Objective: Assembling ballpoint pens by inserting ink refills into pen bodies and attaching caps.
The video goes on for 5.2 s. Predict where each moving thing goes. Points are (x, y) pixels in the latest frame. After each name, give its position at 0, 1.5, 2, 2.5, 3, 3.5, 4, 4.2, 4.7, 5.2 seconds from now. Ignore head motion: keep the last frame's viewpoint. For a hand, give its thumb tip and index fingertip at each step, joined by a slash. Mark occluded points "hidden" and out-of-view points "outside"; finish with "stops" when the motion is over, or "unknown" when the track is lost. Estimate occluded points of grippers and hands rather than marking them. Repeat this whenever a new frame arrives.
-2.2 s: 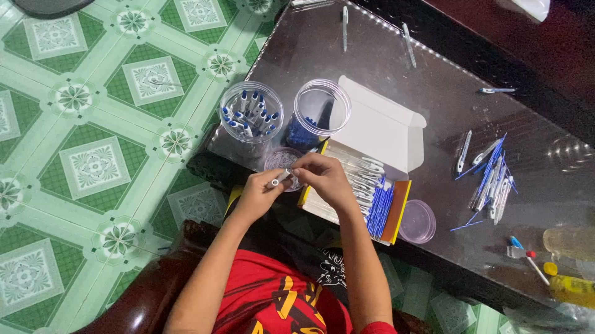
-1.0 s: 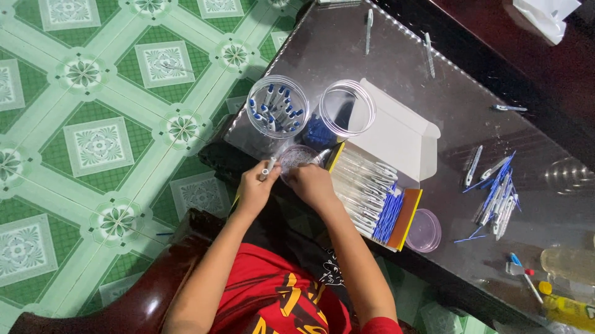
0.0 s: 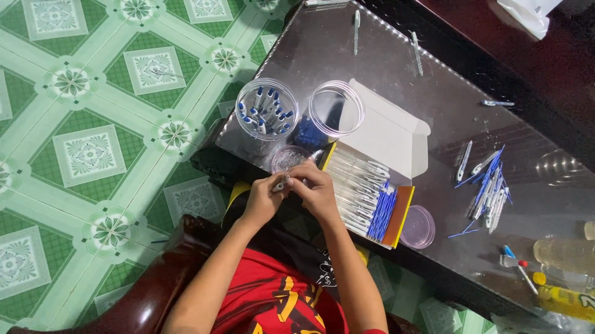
white and clear pen barrel: (284, 182) (345, 217) (355, 231) (354, 233) (351, 233) (338, 221) (288, 186) (290, 179) (295, 183) (310, 185)
white and clear pen barrel: (278, 187) (332, 223) (340, 236) (340, 238) (337, 238) (326, 228) (278, 197) (281, 191) (287, 192) (299, 193)
blue ink refills: hidden hidden (415, 236) (407, 229) (421, 249) (340, 237) hidden hidden hidden hidden
left hand: (289, 188)/(294, 180) (348, 223)/(350, 221) (359, 238)/(364, 234) (360, 240)/(369, 232) (359, 241)/(365, 234) (343, 229)/(345, 223) (295, 191)/(294, 184) (296, 182)/(295, 179) (301, 186)/(299, 184) (321, 193)/(320, 191)
right hand: (286, 179)/(285, 178) (382, 218)/(381, 221) (389, 235)/(386, 232) (378, 233)/(379, 226) (381, 249)/(397, 244) (337, 251)/(343, 209) (337, 126)/(335, 117) (320, 141)/(321, 129) (356, 122)/(350, 118) (377, 191)/(381, 186)

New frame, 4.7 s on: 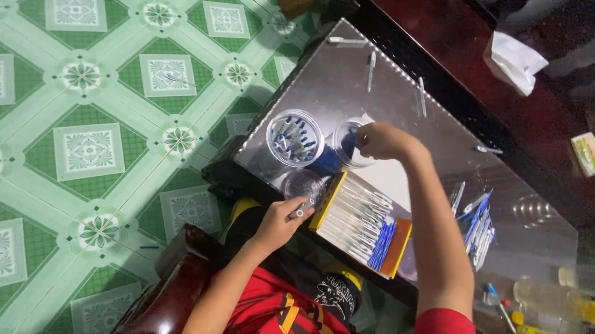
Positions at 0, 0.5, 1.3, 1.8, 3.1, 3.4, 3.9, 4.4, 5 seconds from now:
white and clear pen barrel: (306, 205) (321, 209) (363, 264) (362, 264) (315, 230) (315, 235) (336, 257) (349, 260) (357, 269)
white and clear pen barrel: (297, 213) (309, 216) (349, 265) (346, 262) (304, 230) (303, 235) (324, 253) (336, 257) (341, 266)
blue pen plunger cap: hidden (383, 206) (382, 264) hidden hidden (313, 259) (353, 262) (370, 266) (389, 271)
blue pen plunger cap: hidden hidden hidden hidden hidden hidden (385, 267) (403, 270) (414, 279)
left hand: (312, 209)/(310, 207) (331, 218)/(330, 215) (368, 269)/(372, 267) (366, 279)/(367, 282) (320, 241)/(318, 244) (320, 245)/(318, 249) (338, 273)/(354, 262) (350, 275)/(369, 265) (355, 283)/(374, 270)
right hand: (366, 154)/(360, 150) (384, 222)/(387, 218) (406, 275)/(402, 274) (409, 275)/(396, 265) (286, 269)/(282, 258) (310, 260)/(303, 258) (368, 264)/(367, 257) (384, 263)/(380, 257) (393, 270)/(381, 264)

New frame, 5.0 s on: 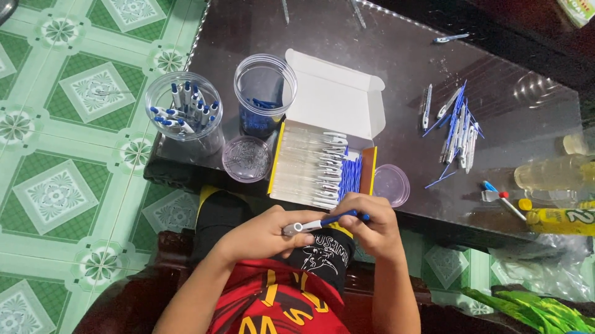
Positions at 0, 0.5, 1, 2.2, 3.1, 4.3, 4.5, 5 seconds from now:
white and clear pen barrel: (311, 225) (310, 226) (313, 226) (316, 241) (319, 245) (303, 210) (307, 218) (271, 213)
white and clear pen barrel: (293, 229) (294, 229) (283, 226) (291, 245) (295, 248) (286, 224) (291, 227) (241, 197)
blue pen plunger cap: (337, 218) (328, 220) hidden (340, 235) (339, 241) (314, 197) (316, 206) (255, 185)
blue pen plunger cap: (364, 217) (354, 216) (361, 214) (368, 231) (351, 241) (369, 217) (363, 214) (319, 252)
left hand: (312, 241)/(331, 220) (310, 241)/(327, 220) (303, 243)/(325, 226) (307, 256)/(325, 241) (311, 263)/(328, 248) (304, 233)/(322, 186) (305, 234)/(328, 199) (271, 186)/(266, 185)
right hand: (338, 216)/(329, 214) (335, 211)/(335, 223) (376, 204)/(371, 218) (351, 225)/(350, 237) (334, 241)/(341, 249) (388, 216)/(347, 207) (373, 211)/(352, 208) (309, 249)/(298, 228)

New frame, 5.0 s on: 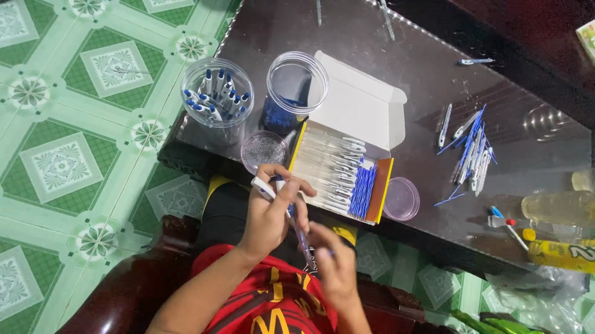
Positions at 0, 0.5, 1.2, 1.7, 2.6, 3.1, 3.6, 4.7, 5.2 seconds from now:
white and clear pen barrel: (290, 209) (303, 223) (305, 234) (307, 239) (313, 220) (321, 220) (320, 221) (303, 259) (302, 245)
white and clear pen barrel: (263, 188) (251, 199) (253, 218) (255, 228) (295, 233) (317, 239) (321, 233) (314, 257) (317, 254)
blue pen plunger cap: (278, 179) (287, 199) hidden hidden (321, 215) (328, 216) (325, 217) (314, 248) (311, 235)
blue pen plunger cap: (329, 253) (347, 277) (357, 286) (365, 292) (375, 255) (351, 249) (345, 235) (334, 229) (344, 227)
left hand: (294, 182)/(288, 180) (285, 184)/(297, 192) (293, 201)/(274, 220) (296, 212)/(288, 221) (324, 228)/(331, 216) (331, 226)/(331, 211) (314, 235)/(324, 216) (313, 299)/(346, 267) (321, 270)/(338, 247)
right hand: (320, 249)/(310, 227) (330, 263)/(324, 248) (340, 267)/(336, 248) (344, 272)/(338, 255) (389, 249)/(375, 253) (369, 252)/(366, 253) (346, 235)/(356, 230) (340, 214)/(346, 206) (355, 220)/(350, 210)

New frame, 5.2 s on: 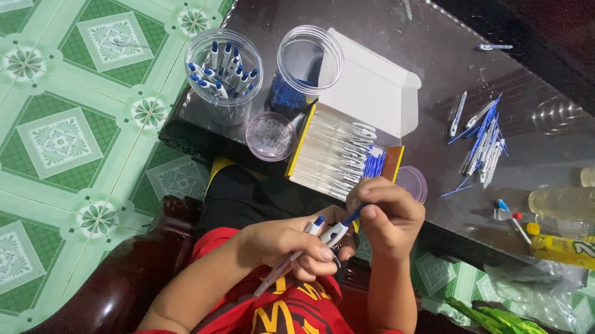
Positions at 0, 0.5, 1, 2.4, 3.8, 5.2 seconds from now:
white and clear pen barrel: (310, 231) (279, 279) (334, 285) hidden hidden hidden
white and clear pen barrel: (325, 240) (311, 255) (337, 240) (336, 232) (340, 238) (345, 254)
blue pen plunger cap: (319, 221) (339, 242) (352, 285) hidden hidden hidden
blue pen plunger cap: (354, 214) (359, 213) (365, 232) (392, 215) (385, 220) (387, 243)
left hand: (329, 257)/(346, 234) (342, 223)/(365, 221) (337, 253)/(337, 246) (323, 247)/(327, 240) (326, 251)/(325, 243) (328, 267)/(327, 264)
right hand: (367, 207)/(362, 197) (368, 210)/(376, 197) (382, 227)/(387, 221) (414, 213)/(418, 205) (401, 218)/(411, 212) (404, 246)/(407, 236)

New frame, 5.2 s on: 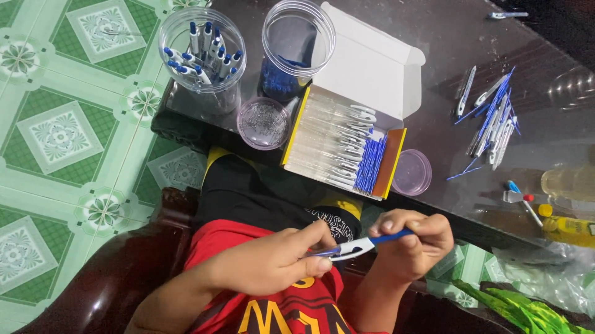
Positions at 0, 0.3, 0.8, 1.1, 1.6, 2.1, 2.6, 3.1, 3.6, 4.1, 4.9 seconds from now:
white and clear pen barrel: (346, 250) (343, 243) (342, 244) (345, 247) (348, 254) (349, 263) (350, 270) (349, 292) (341, 311) (341, 308) (345, 250)
blue pen plunger cap: (390, 237) (377, 230) (368, 234) (372, 237) (378, 245) (379, 255) (379, 264) (377, 280) (376, 296) (375, 312) (378, 246)
left hand: (328, 264)/(328, 259) (329, 256)/(329, 248) (325, 259)/(324, 253) (326, 263)/(328, 252) (326, 268)/(329, 259) (326, 277)/(326, 267) (329, 285)/(328, 270) (328, 301)/(326, 293) (316, 315)/(317, 310) (314, 314)/(312, 306) (325, 263)/(324, 249)
right hand: (409, 240)/(412, 229) (384, 234)/(384, 226) (372, 241)/(371, 230) (376, 239)/(374, 234) (383, 246)/(381, 243) (384, 261)/(384, 251) (383, 269)/(383, 262) (390, 305)/(387, 296) (374, 323)/(372, 304) (374, 319)/(373, 300) (369, 260)/(370, 236)

